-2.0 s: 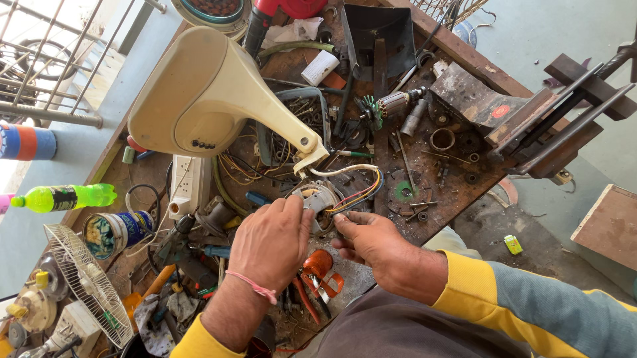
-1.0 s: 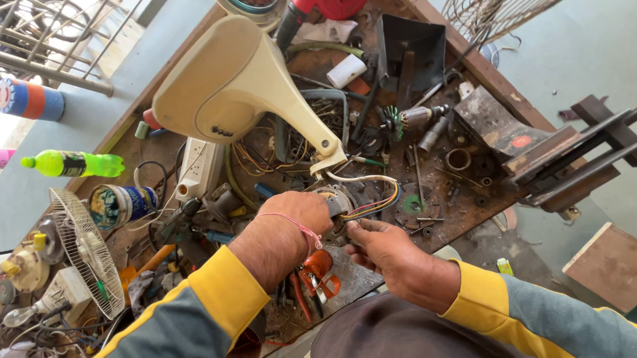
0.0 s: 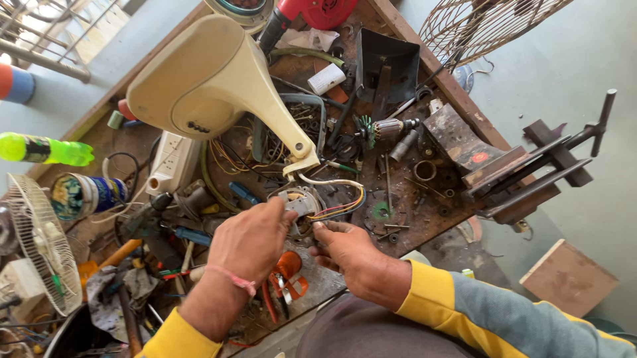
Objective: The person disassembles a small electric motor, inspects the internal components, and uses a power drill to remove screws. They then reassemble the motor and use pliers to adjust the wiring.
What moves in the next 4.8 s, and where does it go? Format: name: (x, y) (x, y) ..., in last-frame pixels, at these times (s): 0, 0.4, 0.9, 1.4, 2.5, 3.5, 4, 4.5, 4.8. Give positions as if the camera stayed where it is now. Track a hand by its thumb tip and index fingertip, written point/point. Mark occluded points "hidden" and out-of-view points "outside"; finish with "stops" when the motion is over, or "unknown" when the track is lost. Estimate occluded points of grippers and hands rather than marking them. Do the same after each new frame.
small metal fan motor with coloured wires: (300, 207) (285, 214) stops
left hand: (288, 216)/(272, 222) (368, 273)/(361, 262) (431, 202)/(429, 203) (417, 216)/(421, 195) (303, 238)/(293, 226) (304, 238)/(296, 236) (306, 238)/(297, 237) (340, 266)/(332, 260) (425, 216)/(418, 212)
right hand: (315, 226)/(313, 231) (389, 237)/(381, 246) (492, 281)/(480, 282) (470, 272)/(459, 275) (341, 239)/(338, 245) (329, 228)/(324, 233) (328, 226)/(326, 230) (348, 229)/(340, 237) (468, 238)/(456, 238)

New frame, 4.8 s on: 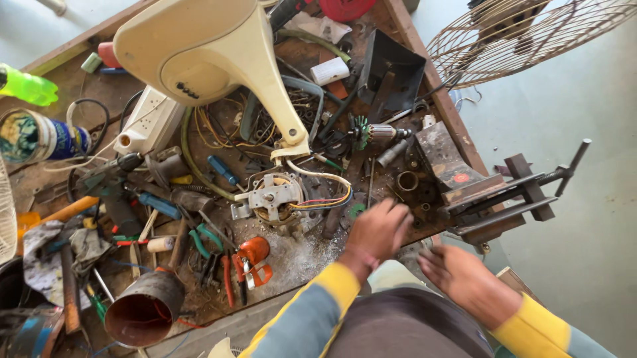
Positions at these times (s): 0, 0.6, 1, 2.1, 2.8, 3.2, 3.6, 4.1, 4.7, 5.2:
small metal fan motor with coloured wires: (273, 198) (273, 198) (273, 198) (285, 202) (286, 202) (309, 196) (299, 199) (281, 211) (274, 212) (269, 213)
grey and teal cordless drill: (105, 183) (105, 183) (105, 183) (105, 183) (105, 183) (105, 183) (105, 183) (94, 189) (62, 229) (108, 202)
left hand: (407, 221)/(402, 216) (412, 203)/(407, 205) (343, 240)/(340, 225) (225, 195)/(229, 176) (222, 189)/(223, 182) (161, 208)/(163, 197) (95, 211)/(89, 209) (110, 196)/(106, 195) (91, 256)/(84, 216) (117, 235)/(133, 195)
right hand: (439, 249)/(427, 248) (459, 281)/(446, 283) (416, 262)/(404, 263) (321, 221)/(316, 225) (326, 222)/(321, 224) (329, 211)/(323, 217) (307, 211)/(309, 218) (292, 218)/(294, 226) (275, 212)/(281, 227) (273, 210)/(278, 229)

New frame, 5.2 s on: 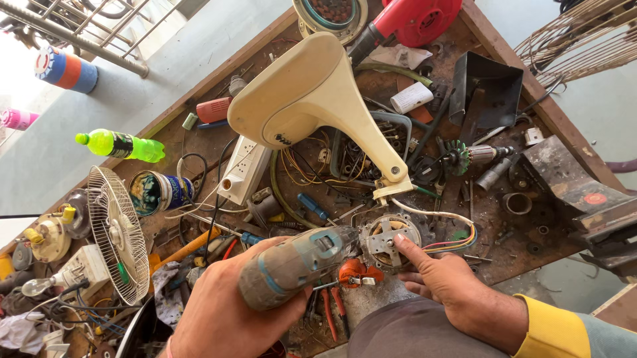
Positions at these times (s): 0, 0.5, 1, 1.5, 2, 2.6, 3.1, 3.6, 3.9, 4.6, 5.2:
grey and teal cordless drill: (294, 265) (306, 253) (316, 255) (325, 250) (322, 243) (322, 242) (320, 242) (320, 240) (315, 245) (317, 243) (323, 243)
left hand: (304, 297)/(304, 251) (316, 282)/(317, 250) (300, 283)/(303, 252) (314, 273)/(312, 246) (315, 278)/(305, 250) (314, 275)/(305, 249) (312, 277)/(303, 251) (313, 277)/(305, 254) (309, 281)/(303, 259) (312, 279)/(304, 255) (317, 281)/(305, 258)
right hand: (403, 241)/(401, 259) (399, 241)/(397, 263) (396, 241)/(395, 262) (393, 242)/(392, 262) (394, 243)/(393, 261) (394, 244)/(394, 264) (393, 243)/(394, 266) (380, 232)/(380, 250) (357, 217)/(358, 235) (373, 225)/(369, 239) (438, 241)/(429, 256)

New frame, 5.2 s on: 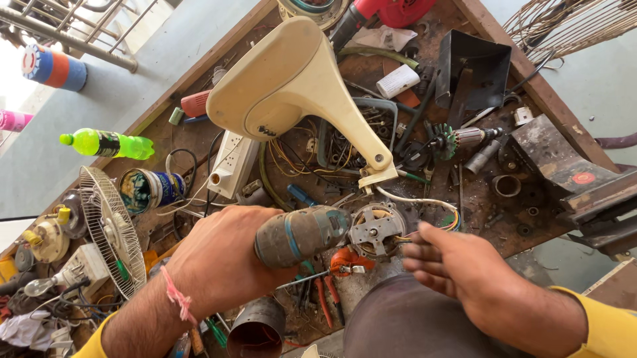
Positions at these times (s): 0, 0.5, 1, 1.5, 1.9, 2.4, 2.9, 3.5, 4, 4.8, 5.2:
grey and teal cordless drill: (303, 235) (306, 237) (303, 235) (303, 237) (297, 237) (287, 232) (287, 241) (291, 236) (297, 223) (301, 230) (299, 228)
left hand: (296, 274)/(285, 252) (302, 274)/(289, 250) (296, 272)/(288, 252) (300, 271)/(292, 248) (299, 267)/(293, 252) (284, 266)/(272, 254) (284, 273)/(279, 253) (284, 271)/(283, 246) (299, 268)/(279, 224) (291, 265)/(286, 242) (293, 260)/(292, 239)
right hand: (426, 226)/(417, 241) (410, 246)/(402, 248) (405, 243)/(401, 247) (404, 242)/(400, 248) (403, 243)/(399, 247) (410, 245)/(403, 249) (412, 250)/(410, 250) (412, 249)/(410, 252) (405, 249)/(404, 252) stops

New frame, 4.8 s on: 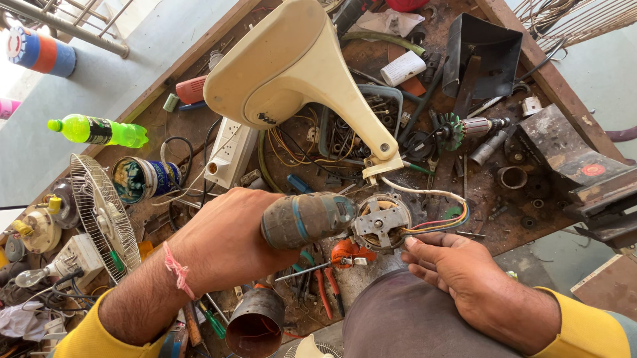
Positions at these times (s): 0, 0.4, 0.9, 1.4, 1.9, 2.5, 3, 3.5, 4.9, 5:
small metal fan motor with coloured wires: (380, 223) (379, 220) (371, 217) (369, 216) (369, 217) (369, 216) (370, 217) (364, 216) (367, 213) (369, 212)
grey and teal cordless drill: (309, 219) (307, 217) (319, 286) (347, 272) (357, 278) (357, 283) (363, 284) (366, 279) (354, 270) (353, 272)
left hand: (299, 255)/(293, 231) (301, 250)/(299, 228) (305, 319)/(315, 273) (341, 316)/(342, 268) (349, 301)/(341, 262) (338, 295)/(332, 269) (344, 310)/(339, 264) (352, 312)/(345, 263) (350, 315)/(339, 273) (350, 315)/(339, 265)
right hand: (411, 240)/(409, 244) (411, 239)/(410, 241) (421, 236)/(411, 235) (410, 230)/(400, 230) (405, 225)/(399, 233) (403, 227)/(399, 230) (402, 226)/(397, 232) (416, 238)/(400, 231) (402, 234)/(395, 234) (401, 235)/(395, 234)

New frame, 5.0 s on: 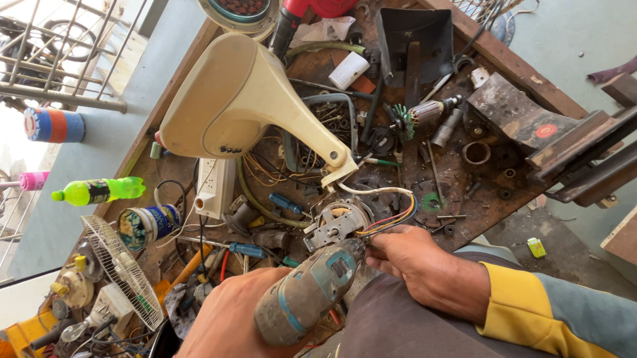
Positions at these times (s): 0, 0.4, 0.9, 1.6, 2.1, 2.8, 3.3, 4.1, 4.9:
grey and teal cordless drill: (310, 292) (236, 282) (250, 261) (251, 263) (247, 267) (241, 261) (253, 261) (247, 261) (221, 295)
left hand: (306, 336)/(298, 287) (251, 311)/(247, 280) (268, 286)/(265, 273) (263, 290)/(260, 272) (263, 293)/(260, 278) (258, 288)/(262, 258) (261, 288)/(258, 274) (261, 290)/(262, 267) (244, 328)/(244, 288)

